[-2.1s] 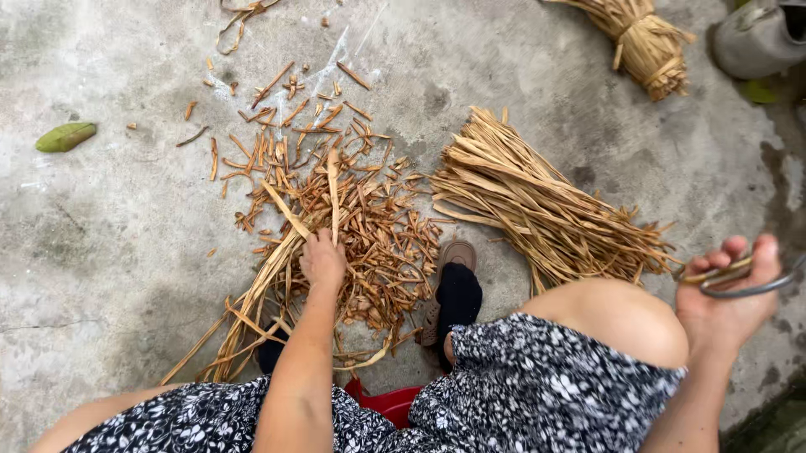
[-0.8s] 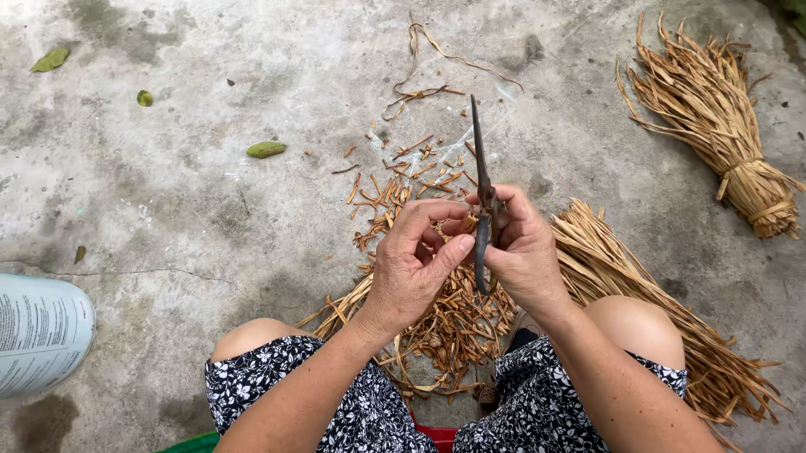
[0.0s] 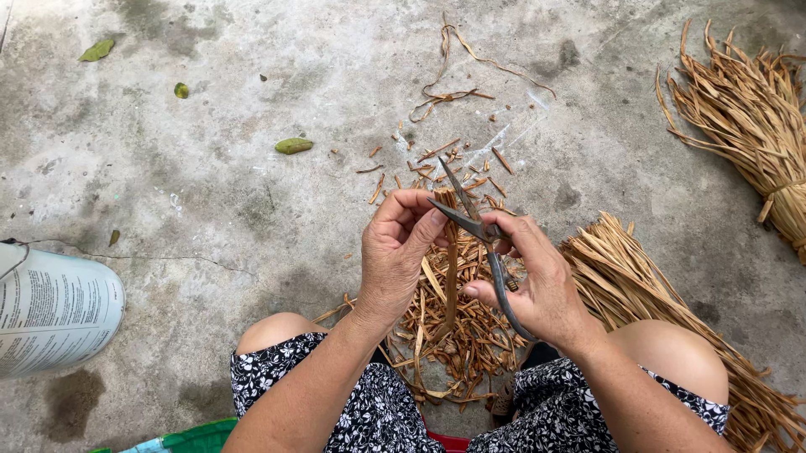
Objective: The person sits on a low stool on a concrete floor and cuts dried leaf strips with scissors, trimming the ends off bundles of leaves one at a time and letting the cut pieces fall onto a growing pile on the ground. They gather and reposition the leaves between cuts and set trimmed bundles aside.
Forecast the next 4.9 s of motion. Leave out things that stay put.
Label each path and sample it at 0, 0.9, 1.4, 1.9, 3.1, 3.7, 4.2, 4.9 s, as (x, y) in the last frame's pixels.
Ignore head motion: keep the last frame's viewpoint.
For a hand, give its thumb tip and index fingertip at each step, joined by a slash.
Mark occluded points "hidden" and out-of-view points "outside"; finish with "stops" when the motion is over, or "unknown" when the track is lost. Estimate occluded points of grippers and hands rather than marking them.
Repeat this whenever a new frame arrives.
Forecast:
metal scissors: (485, 234) (481, 244) (598, 200) (590, 199) (545, 226) (517, 240) (610, 224) (642, 220)
handful of dried leaf strips: (451, 258) (448, 263) (307, 149) (402, 231) (477, 230) (480, 253) (346, 206) (359, 293)
left hand: (439, 215)/(437, 203) (447, 228)/(446, 219) (336, 132)/(320, 145) (414, 231)/(406, 237) (485, 196)/(502, 189) (488, 225)/(495, 216) (347, 151)/(356, 138) (377, 271)/(350, 266)
right hand: (465, 291)/(486, 217) (456, 284)/(473, 234) (587, 201)/(567, 201) (576, 215)/(565, 212) (511, 262)/(544, 207) (486, 275)/(511, 226) (579, 233)/(577, 224) (618, 238)/(615, 235)

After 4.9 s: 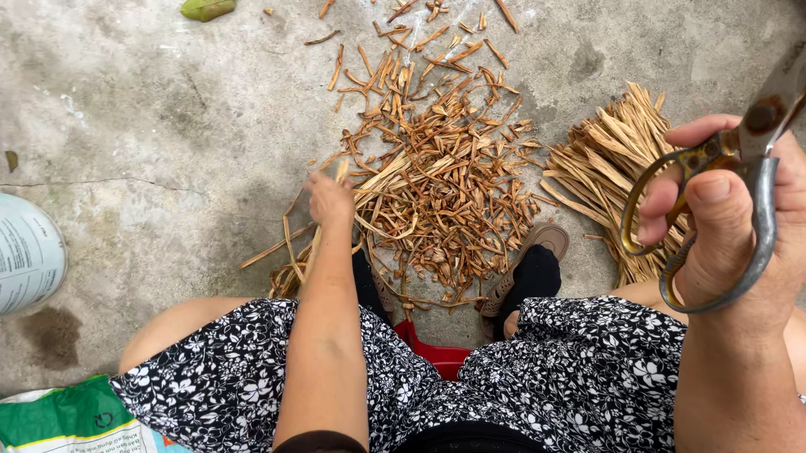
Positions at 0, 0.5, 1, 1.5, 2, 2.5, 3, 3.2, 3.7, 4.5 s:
metal scissors: (749, 145) (688, 143) (540, 172) (541, 177) (655, 156) (638, 171) (624, 162) (629, 167) (643, 170) (555, 144)
handful of dried leaf strips: (330, 208) (350, 148) (378, 153) (408, 164) (259, 141) (314, 165) (369, 205) (374, 171) (343, 147) (333, 133)
left hand: (349, 180)/(315, 177) (369, 117)/(366, 111) (421, 130)/(419, 118) (453, 165)/(447, 148) (259, 86)/(266, 67) (345, 167)/(323, 158) (391, 209)/(362, 188) (376, 189)/(360, 175) (342, 169)/(324, 138) (342, 158)/(328, 143)
right hand: (705, 180)/(685, 161) (638, 167)/(631, 147) (504, 232)/(541, 160) (510, 235)/(542, 170) (602, 187)/(613, 158) (585, 198)/(599, 165) (575, 199)/(591, 158) (579, 202)/(596, 162) (590, 198)/(602, 168) (531, 155)/(516, 144)

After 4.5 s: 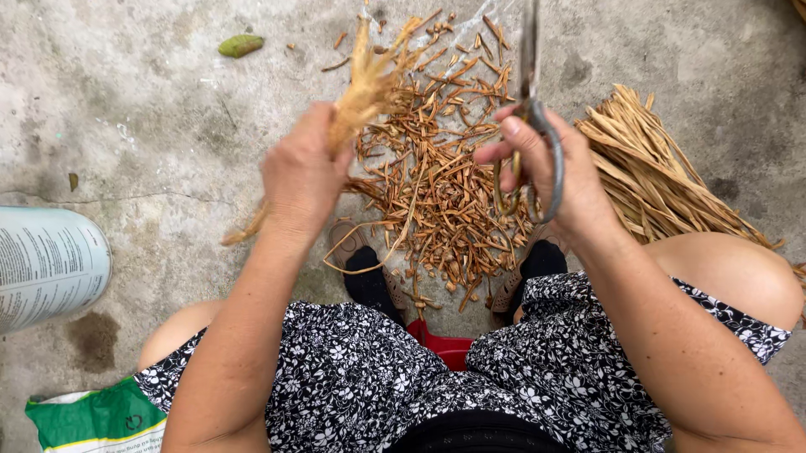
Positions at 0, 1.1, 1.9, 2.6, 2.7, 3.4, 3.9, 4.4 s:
metal scissors: (529, 116) (571, 115) (509, 154) (515, 181) (526, 172) (614, 139) (600, 144) (589, 157)
handful of dried leaf strips: (343, 126) (393, 182) (410, 143) (451, 174) (448, 179) (351, 157) (424, 208) (437, 166)
left hand: (351, 148)/(338, 135) (411, 158)/(396, 144) (432, 123)/(432, 125) (478, 173)/(476, 168) (468, 172)/(466, 165) (385, 129)/(366, 138) (459, 189)/(450, 176) (469, 140)/(468, 134)
right hand: (507, 124)/(498, 122) (552, 135)/(537, 127) (478, 202)/(515, 139) (483, 215)/(498, 172) (492, 203)/(504, 171) (581, 152)/(575, 140) (564, 164)/(563, 150) (547, 187)/(570, 154)

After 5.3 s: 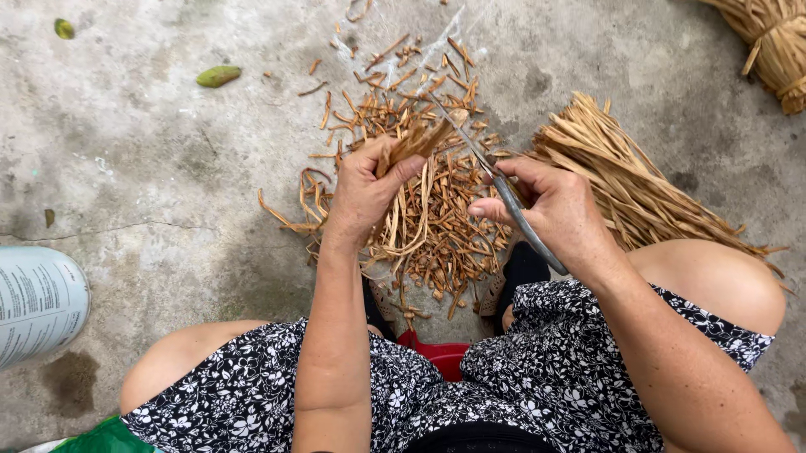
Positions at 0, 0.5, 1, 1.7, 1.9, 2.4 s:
metal scissors: (496, 176) (548, 147) (528, 170) (514, 153) (490, 170) (486, 182)
handful of dried leaf strips: (388, 164) (404, 151) (410, 199) (381, 153) (372, 171) (361, 172)
left hand: (421, 162)/(419, 149) (433, 145)/(422, 142) (436, 190)/(423, 181) (394, 152)/(392, 145) (389, 172)/(388, 160) (371, 167)/(371, 158)
right hand: (473, 212)/(491, 179) (515, 177)/(527, 156) (496, 184)/(508, 160) (488, 193)/(511, 152) (467, 208)/(484, 166) (469, 219)/(479, 188)

